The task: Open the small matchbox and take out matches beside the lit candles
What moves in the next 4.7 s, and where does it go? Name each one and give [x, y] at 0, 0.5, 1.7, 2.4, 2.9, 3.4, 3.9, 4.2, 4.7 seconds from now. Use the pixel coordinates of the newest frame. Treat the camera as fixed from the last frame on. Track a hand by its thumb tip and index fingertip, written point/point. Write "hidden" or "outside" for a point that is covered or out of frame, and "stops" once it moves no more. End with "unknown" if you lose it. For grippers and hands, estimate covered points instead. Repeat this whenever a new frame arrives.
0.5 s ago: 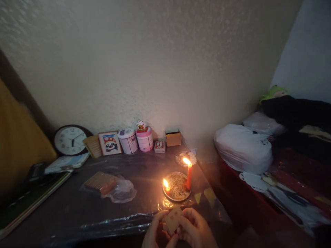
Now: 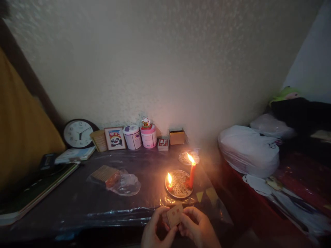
small brown matchbook: [175, 215] [176, 216] [174, 221] [174, 230] stops
left hand: [172, 225]/[169, 211] [174, 226]/[171, 212] [167, 214]/[168, 202] [174, 222]/[171, 235] [174, 220]/[173, 233] [174, 222]/[174, 234] [177, 224]/[181, 222] stops
right hand: [179, 211]/[180, 217] [178, 213]/[181, 218] [172, 228]/[172, 227] [175, 226]/[174, 229] [175, 227]/[174, 230] [173, 228]/[174, 230] [175, 226]/[176, 231] [174, 227]/[176, 233] [174, 227]/[177, 233]

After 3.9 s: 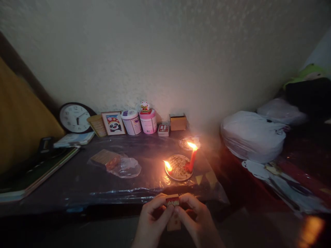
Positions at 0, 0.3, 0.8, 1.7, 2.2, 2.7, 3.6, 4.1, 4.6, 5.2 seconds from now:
left hand: [176, 205]/[181, 203] [177, 207]/[181, 203] [177, 207]/[182, 204] [177, 207]/[182, 205] [177, 207]/[181, 204] [176, 207]/[181, 205] [176, 207]/[180, 207] [176, 207]/[181, 208] [175, 207]/[179, 214] [173, 212]/[178, 208]
right hand: [174, 207]/[175, 210] [174, 207]/[175, 212] [174, 207]/[176, 213] [174, 208]/[176, 213] [175, 208]/[176, 213] [175, 208]/[177, 214] [175, 209]/[175, 212] [174, 208]/[176, 212] [175, 207]/[175, 212] [178, 213]/[177, 215]

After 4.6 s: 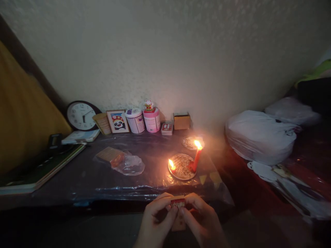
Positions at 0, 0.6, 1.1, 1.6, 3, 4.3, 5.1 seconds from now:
left hand: [179, 206]/[183, 213] [178, 211]/[182, 207] [178, 213]/[183, 209] [178, 213]/[183, 210] [178, 213]/[183, 209] [178, 213]/[183, 210] [179, 210]/[185, 209]
right hand: [179, 207]/[179, 211] [182, 213]/[182, 215] [182, 213]/[181, 218] [182, 214]/[181, 218] [182, 215]/[180, 217] [182, 214]/[181, 218] [180, 209]/[179, 215]

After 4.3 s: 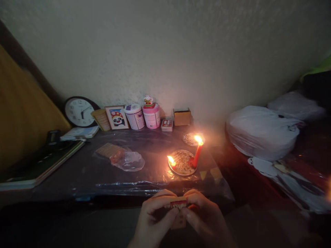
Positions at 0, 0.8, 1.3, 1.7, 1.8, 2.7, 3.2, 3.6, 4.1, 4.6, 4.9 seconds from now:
left hand: [179, 209]/[184, 205] [179, 206]/[185, 205] [181, 204]/[180, 207] [185, 207]/[185, 202] [185, 209]/[185, 203] [186, 214]/[186, 202] [187, 221]/[189, 203] [185, 219]/[184, 196] [189, 217]/[188, 201] [190, 220]/[190, 205] [195, 221]/[192, 207]
right hand: [183, 210]/[182, 214] [181, 205]/[180, 211] [181, 201]/[179, 203] [184, 198]/[178, 195] [184, 199]/[176, 194] [184, 205]/[180, 204] [185, 207]/[183, 207] [188, 199]/[185, 200] [182, 206]/[175, 202] [183, 208]/[179, 208] [184, 206]/[184, 207]

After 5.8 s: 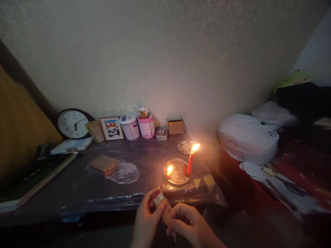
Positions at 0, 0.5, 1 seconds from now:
small brown matchbook: [162, 206] [161, 203] [163, 199]
single matchstick: [174, 234] [178, 219] [176, 203]
left hand: [165, 200]/[159, 190] [163, 197]/[161, 191] [170, 210]/[167, 189]
right hand: [169, 222]/[172, 224] [173, 209]/[175, 211] [178, 200]/[178, 203]

